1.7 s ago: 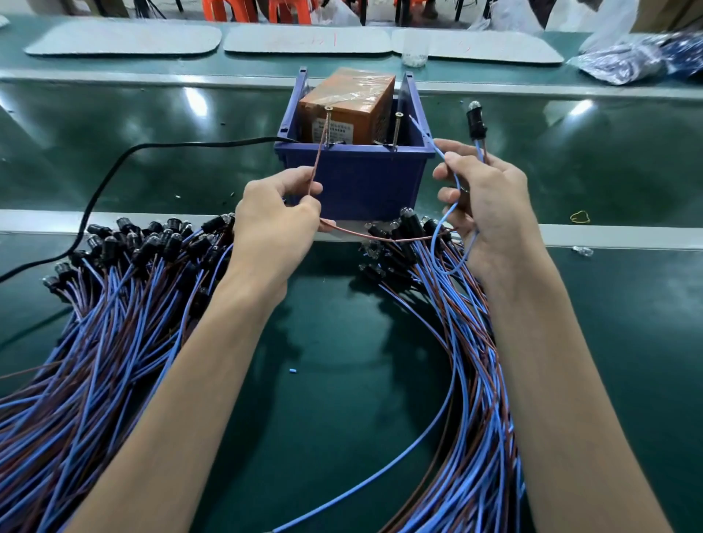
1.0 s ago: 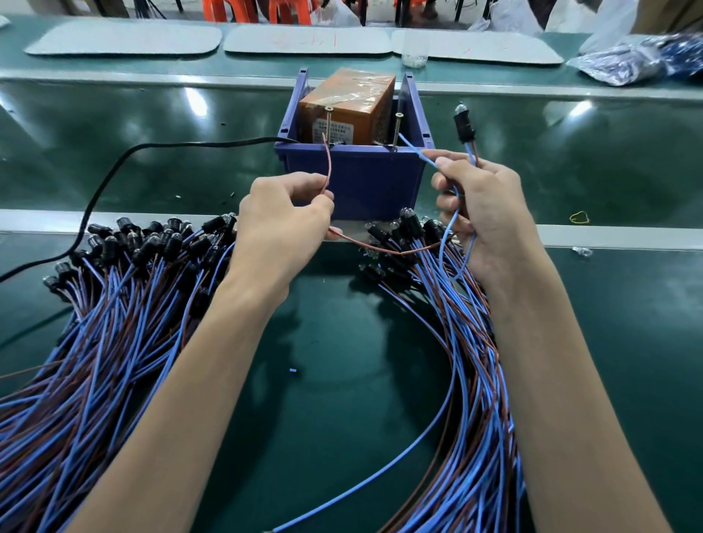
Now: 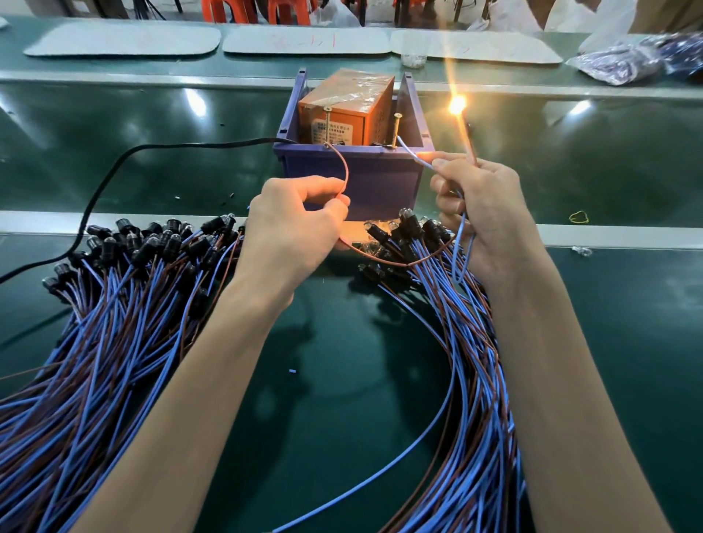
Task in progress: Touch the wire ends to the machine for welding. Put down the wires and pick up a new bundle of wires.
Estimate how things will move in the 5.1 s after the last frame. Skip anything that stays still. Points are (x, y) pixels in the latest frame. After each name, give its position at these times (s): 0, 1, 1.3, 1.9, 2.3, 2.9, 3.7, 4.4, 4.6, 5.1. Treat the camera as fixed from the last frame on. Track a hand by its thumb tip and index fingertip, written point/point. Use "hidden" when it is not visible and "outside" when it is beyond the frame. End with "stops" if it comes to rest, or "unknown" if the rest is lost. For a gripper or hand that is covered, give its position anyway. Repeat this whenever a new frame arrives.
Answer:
small bulb in black socket with blue and brown wires: (453, 246) (422, 259) (428, 293) (411, 343) (401, 357) (449, 362) hidden hidden hidden hidden
small bulb in black socket with blue and brown wires: hidden hidden hidden hidden hidden hidden hidden hidden (190, 345) (358, 197)
left hand: (333, 202)/(346, 179) (363, 219)/(366, 219) (356, 238)/(391, 178) (368, 372)/(360, 359) (405, 362)/(374, 329) (428, 361)/(391, 355) (229, 262)/(223, 253) (392, 164)/(383, 167) (420, 164)/(414, 163) (357, 200)/(401, 205)
right hand: (433, 168)/(419, 161) (400, 172)/(384, 175) (426, 150)/(394, 171) (410, 177)/(395, 195) (397, 218)/(409, 234) (407, 243)/(424, 255) (369, 241)/(379, 239) (327, 239)/(322, 233) (345, 235)/(340, 230) (439, 107)/(390, 154)

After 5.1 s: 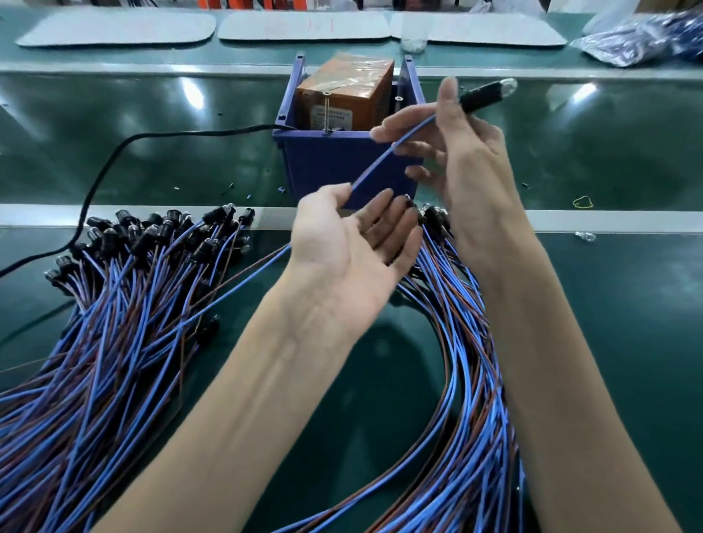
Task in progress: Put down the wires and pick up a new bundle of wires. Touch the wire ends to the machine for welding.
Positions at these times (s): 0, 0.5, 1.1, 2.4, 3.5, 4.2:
small bulb in black socket with blue and brown wires: (357, 184) (360, 229) (406, 282) (401, 272) (395, 247) (398, 251)
left hand: (357, 186)/(401, 192) (261, 164)/(276, 144) (383, 187)/(394, 196) (336, 175)/(337, 132) (291, 181)/(301, 161) (301, 184)/(318, 163)
right hand: (438, 90)/(389, 139) (432, 113)/(427, 149) (409, 120)/(380, 151) (393, 152)/(380, 143) (425, 167)/(407, 147) (424, 166)/(402, 152)

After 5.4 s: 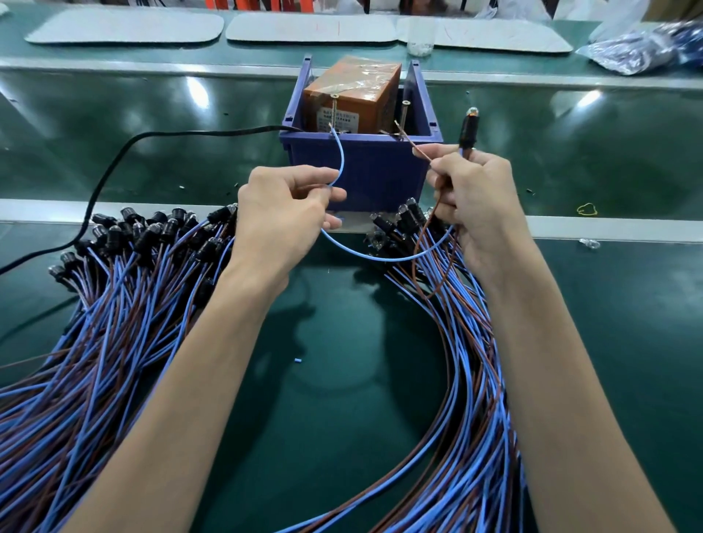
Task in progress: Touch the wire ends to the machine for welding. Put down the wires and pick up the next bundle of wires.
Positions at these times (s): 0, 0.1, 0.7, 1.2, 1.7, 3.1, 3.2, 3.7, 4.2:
small bulb in black socket with blue and brown wires: (406, 258) (407, 257) (409, 259) (390, 283) (395, 216) (468, 351) (467, 350) hidden hidden
small bulb in black socket with blue and brown wires: hidden hidden hidden hidden hidden hidden hidden (248, 234) (269, 235)
left hand: (320, 186)/(336, 171) (319, 187)/(335, 172) (321, 187)/(338, 173) (366, 222)/(332, 81) (425, 215)/(401, 241) (450, 382)/(404, 388) (375, 294)/(351, 294) (252, 245)/(230, 226) (253, 236)/(267, 230)
right hand: (434, 168)/(415, 156) (441, 169)/(426, 157) (447, 164)/(434, 156) (407, 147)/(379, 174) (463, 109)/(421, 140) (405, 252)/(435, 251) (404, 247)/(430, 246) (400, 197)/(420, 217) (383, 184)/(398, 211)

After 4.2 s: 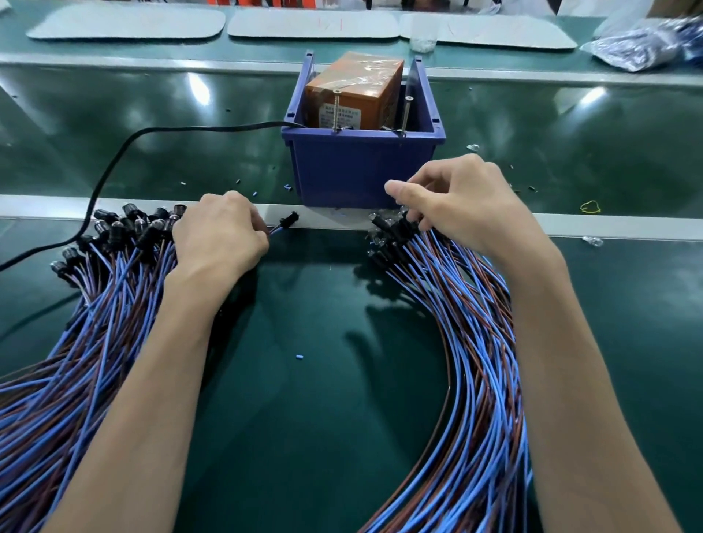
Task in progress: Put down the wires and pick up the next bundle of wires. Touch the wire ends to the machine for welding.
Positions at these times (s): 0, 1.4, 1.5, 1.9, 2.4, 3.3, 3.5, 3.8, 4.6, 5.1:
small bulb in black socket with blue and brown wires: (270, 231) (376, 197) (377, 207) (417, 256) (417, 277) (422, 255) (421, 252) (421, 255) (421, 259) (420, 263)
left hand: (255, 232)/(268, 227) (294, 175)/(330, 166) (280, 171)/(319, 162) (374, 163)/(386, 192) (400, 184)/(420, 215) (324, 172)/(328, 159) (323, 166)/(279, 133) (324, 182)/(315, 150) (316, 198)/(328, 161) (315, 202)/(334, 165)
right hand: (385, 180)/(400, 207) (479, 105)/(462, 132) (478, 110)/(465, 134) (419, 132)/(419, 156) (391, 165)/(394, 173) (445, 154)/(435, 138) (442, 156)/(429, 141) (443, 159)/(431, 144) (439, 160)/(424, 152) (435, 163)/(421, 156)

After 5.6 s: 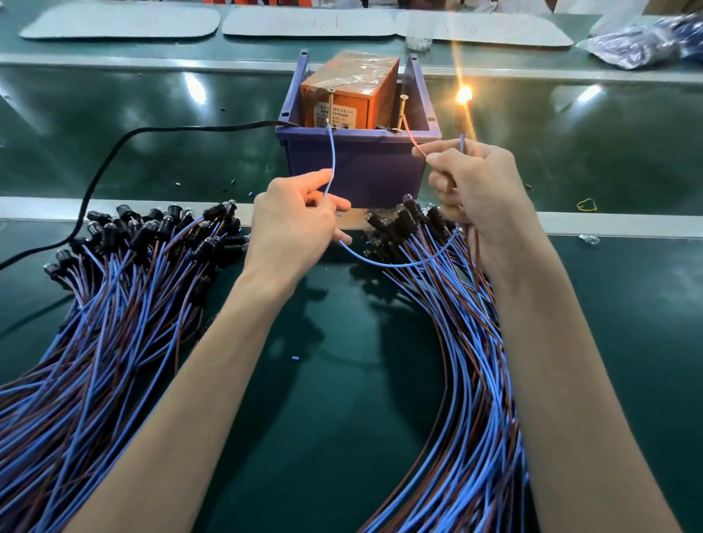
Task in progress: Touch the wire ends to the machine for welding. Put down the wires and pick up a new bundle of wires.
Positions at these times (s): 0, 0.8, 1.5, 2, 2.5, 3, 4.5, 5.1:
small bulb in black socket with blue and brown wires: (417, 263) (419, 286) (381, 261) (403, 321) (463, 326) (468, 343) hidden hidden
small bulb in black socket with blue and brown wires: hidden hidden hidden hidden hidden hidden (310, 277) (355, 206)
left hand: (312, 205)/(326, 166) (368, 220)/(400, 151) (320, 224)/(245, 113) (337, 306)/(315, 310) (435, 369)/(424, 353) (335, 325)/(328, 312) (392, 191)/(387, 179) (339, 186)/(377, 202)
right hand: (431, 162)/(414, 155) (409, 154)/(386, 170) (449, 120)/(411, 166) (447, 136)/(419, 182) (417, 168)/(407, 210) (404, 231)/(427, 246) (339, 257)/(338, 259) (478, 98)/(451, 151)

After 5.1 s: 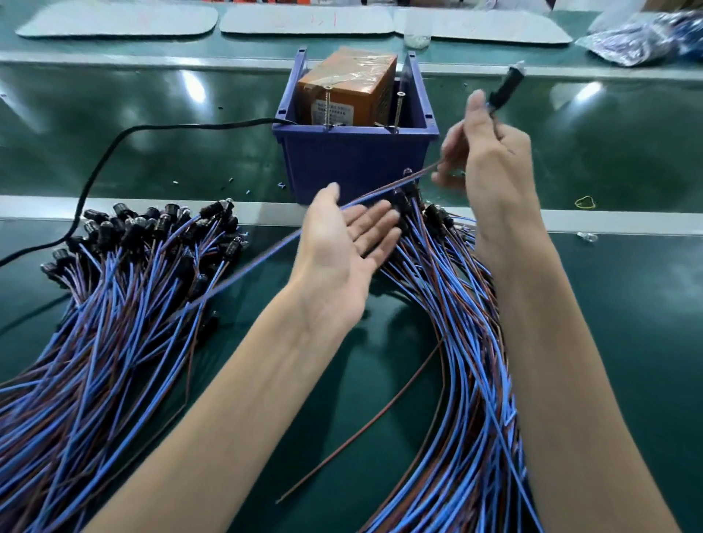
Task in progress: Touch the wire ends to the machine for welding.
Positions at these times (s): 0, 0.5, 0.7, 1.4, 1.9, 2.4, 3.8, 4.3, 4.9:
small bulb in black socket with blue and brown wires: (351, 204) (420, 277) (425, 295) (414, 272) (402, 240) (401, 239) (406, 266) (406, 266) (416, 295)
left hand: (335, 185)/(374, 200) (383, 179)/(404, 172) (407, 199)/(416, 193) (351, 178)/(347, 185) (289, 171)/(294, 156) (281, 180)/(287, 161) (332, 185)/(348, 168) (332, 183)/(346, 167) (362, 210)/(350, 156)
right hand: (475, 96)/(447, 149) (426, 130)/(420, 160) (389, 161)/(390, 180) (405, 163)/(404, 159) (415, 159)/(410, 144) (412, 159)/(401, 145) (416, 161)/(400, 147) (415, 160)/(400, 148) (397, 175)/(380, 196)

